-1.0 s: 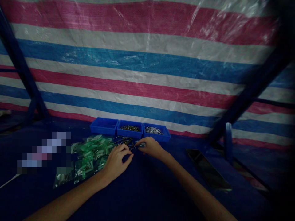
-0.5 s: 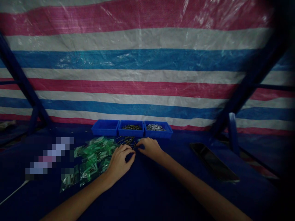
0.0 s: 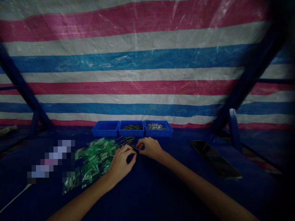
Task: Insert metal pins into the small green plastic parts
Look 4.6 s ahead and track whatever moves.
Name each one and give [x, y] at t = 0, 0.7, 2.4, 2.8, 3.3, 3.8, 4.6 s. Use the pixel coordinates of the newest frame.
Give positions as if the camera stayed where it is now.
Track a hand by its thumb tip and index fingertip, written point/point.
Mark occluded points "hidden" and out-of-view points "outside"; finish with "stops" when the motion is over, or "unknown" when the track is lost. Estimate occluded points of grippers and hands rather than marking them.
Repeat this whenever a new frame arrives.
thin metal pin: [136, 148] [132, 144] [131, 147] [132, 147] [132, 147] [133, 146] [132, 142]
left hand: [135, 155]/[137, 155] [132, 146]/[131, 145] [133, 150]/[134, 151] [134, 150]/[135, 152] [135, 151]/[135, 152] [135, 152]/[135, 153] [130, 144]/[132, 145]
right hand: [142, 150]/[138, 149] [134, 147]/[134, 141] unknown

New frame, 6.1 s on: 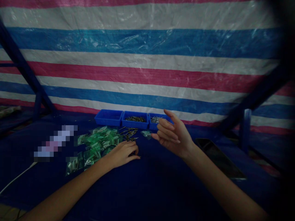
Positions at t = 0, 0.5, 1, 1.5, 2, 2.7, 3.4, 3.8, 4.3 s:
left hand: [141, 158]/[137, 156] [141, 156]/[138, 154] [135, 137]/[135, 141] [133, 135]/[136, 136] [132, 135]/[134, 135] [135, 139]/[135, 138] [134, 138]/[135, 137] [138, 145]/[137, 138] [136, 138]/[136, 138]
right hand: [165, 108]/[174, 130] [251, 96]/[254, 152] [140, 139]/[139, 135] [135, 142]/[134, 143] [136, 138]/[135, 139] [140, 137]/[139, 139] [138, 139]/[137, 142] [142, 133]/[139, 134] [140, 137]/[137, 140]

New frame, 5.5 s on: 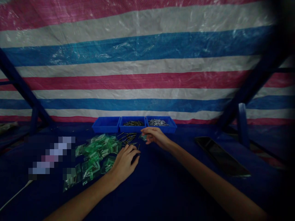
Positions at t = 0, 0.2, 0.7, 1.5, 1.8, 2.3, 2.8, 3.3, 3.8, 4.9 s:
thin metal pin: hidden [143, 150] [141, 157] [137, 143] [137, 141] stops
left hand: [138, 155]/[142, 153] [139, 155]/[142, 155] [131, 144]/[134, 141] [132, 144]/[137, 142] [134, 146]/[137, 145] [132, 144]/[131, 139] [132, 143]/[132, 143] [134, 147]/[135, 146] [133, 144]/[134, 143] [132, 143]/[132, 142]
right hand: [143, 130]/[140, 130] [142, 129]/[138, 125] [140, 155]/[139, 150] [140, 147]/[137, 144] [138, 142]/[135, 140] [134, 142]/[134, 147] [135, 143]/[134, 144] [134, 145]/[134, 145] [135, 143]/[135, 144] [141, 133]/[139, 132]

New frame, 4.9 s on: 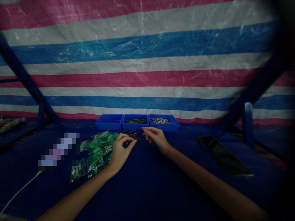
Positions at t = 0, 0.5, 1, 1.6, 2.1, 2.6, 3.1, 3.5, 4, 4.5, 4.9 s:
left hand: [135, 141]/[135, 140] [135, 140]/[138, 141] [139, 144]/[135, 147] [133, 139]/[134, 139] [136, 144]/[136, 144] [134, 140]/[134, 140] [136, 143]/[136, 139] [140, 148]/[140, 151] [145, 160]/[143, 163] [149, 168]/[147, 170] [141, 151]/[140, 154]
right hand: [144, 130]/[142, 130] [141, 135]/[139, 130] [141, 140]/[139, 137] [137, 140]/[136, 135] [138, 140]/[136, 137] [135, 145]/[136, 145] [140, 136]/[138, 137] [141, 136]/[139, 135] [141, 135]/[138, 135] [142, 127]/[139, 125] [140, 142]/[138, 139]

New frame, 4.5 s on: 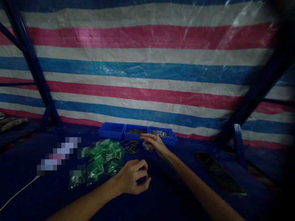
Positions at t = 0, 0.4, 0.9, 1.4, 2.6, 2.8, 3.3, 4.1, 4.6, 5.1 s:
left hand: [149, 178]/[147, 180] [141, 161]/[140, 164] [133, 154]/[133, 155] [134, 154]/[134, 154] [135, 153]/[136, 150] [136, 152]/[136, 151] [136, 153]/[137, 152] [138, 154]/[138, 154] [137, 152]/[138, 151] [136, 153]/[136, 147]
right hand: [144, 138]/[141, 136] [141, 153]/[139, 149] [141, 153]/[138, 152] [141, 154]/[136, 151] [141, 154]/[139, 153] [141, 152]/[139, 151] [140, 155]/[138, 153] [142, 151]/[138, 149] [140, 155]/[138, 153] [143, 148]/[140, 147]

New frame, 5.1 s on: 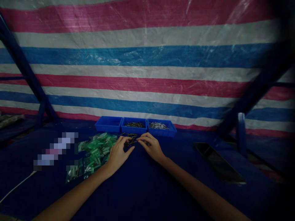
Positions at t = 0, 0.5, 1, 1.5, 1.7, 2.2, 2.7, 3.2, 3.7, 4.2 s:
left hand: [133, 146]/[133, 140] [132, 145]/[135, 146] [135, 149]/[133, 147] [134, 145]/[134, 144] [135, 146]/[134, 145] [135, 147]/[133, 143] [131, 144]/[133, 145] [134, 147]/[131, 147] [135, 145]/[134, 143] [134, 146]/[134, 142]
right hand: [140, 141]/[137, 139] [141, 138]/[139, 138] [139, 143]/[138, 144] [138, 145]/[137, 144] [136, 149]/[135, 148] [140, 140]/[138, 140] [140, 139]/[139, 139] [140, 141]/[137, 142] [137, 147]/[136, 146] [139, 142]/[137, 141]

